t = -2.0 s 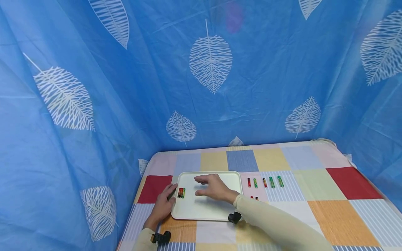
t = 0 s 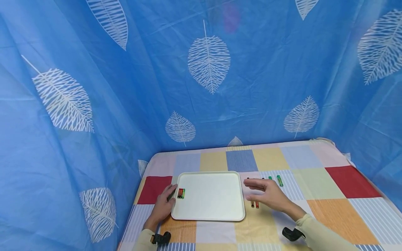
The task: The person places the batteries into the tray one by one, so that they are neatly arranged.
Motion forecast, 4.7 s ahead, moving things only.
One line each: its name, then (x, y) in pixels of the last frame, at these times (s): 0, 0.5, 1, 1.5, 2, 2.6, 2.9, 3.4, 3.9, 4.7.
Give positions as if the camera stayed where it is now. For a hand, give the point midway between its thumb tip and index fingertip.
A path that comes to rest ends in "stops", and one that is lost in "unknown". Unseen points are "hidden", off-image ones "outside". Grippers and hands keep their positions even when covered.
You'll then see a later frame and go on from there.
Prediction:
red and black battery: (257, 204) (257, 204) (257, 204) (257, 204) (255, 200) (255, 200) (256, 199) (256, 196) (249, 194) (232, 193)
right hand: (247, 190) (258, 195) (258, 199) (257, 201) (255, 202) (254, 201) (255, 200) (255, 196) (249, 195) (232, 193)

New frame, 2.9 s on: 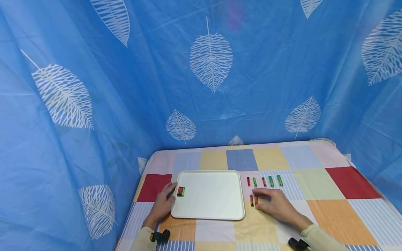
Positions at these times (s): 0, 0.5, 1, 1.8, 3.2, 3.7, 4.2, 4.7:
red and black battery: (256, 199) (256, 195) (249, 194) (232, 192) (201, 191) (193, 192) (187, 192) (185, 192)
right hand: (255, 200) (255, 195) (249, 194) (232, 193) (200, 192) (192, 193) (185, 193) (183, 192)

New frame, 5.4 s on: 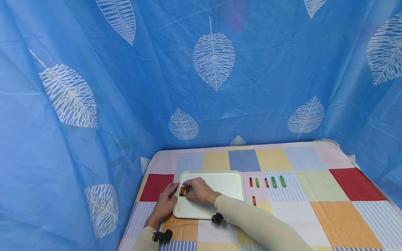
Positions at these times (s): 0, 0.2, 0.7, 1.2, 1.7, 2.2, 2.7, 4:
right hand: (185, 192) (185, 192) (186, 191) (192, 190) (202, 188) (211, 187) (221, 188) (252, 192)

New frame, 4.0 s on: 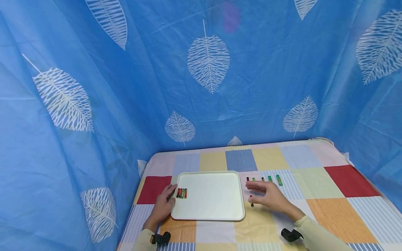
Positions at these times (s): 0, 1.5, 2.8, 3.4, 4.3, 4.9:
red and black battery: (252, 202) (251, 200) (251, 200) (250, 199) (240, 192) (229, 187)
right hand: (249, 192) (251, 200) (250, 200) (250, 198) (240, 192) (228, 187)

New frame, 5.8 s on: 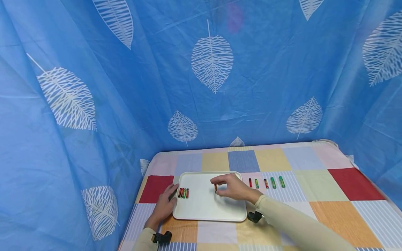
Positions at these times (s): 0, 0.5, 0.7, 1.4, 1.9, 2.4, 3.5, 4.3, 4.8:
red and black battery: (215, 188) (206, 189) (202, 190) (193, 192) stops
right hand: (214, 188) (205, 190) (201, 190) (191, 193) (189, 195) (188, 194) (190, 193) (203, 191) (222, 189)

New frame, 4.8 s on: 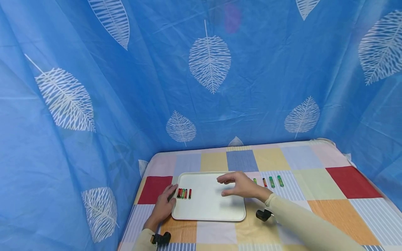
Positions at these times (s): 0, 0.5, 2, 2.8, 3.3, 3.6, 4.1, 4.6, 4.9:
green battery: (280, 181) (280, 181) (280, 181) (280, 180) (280, 180) (281, 179) (276, 177) (261, 178) (252, 181)
right hand: (220, 188) (241, 187) (283, 177) (280, 179) (279, 179) (281, 179) (276, 176) (262, 178) (253, 181)

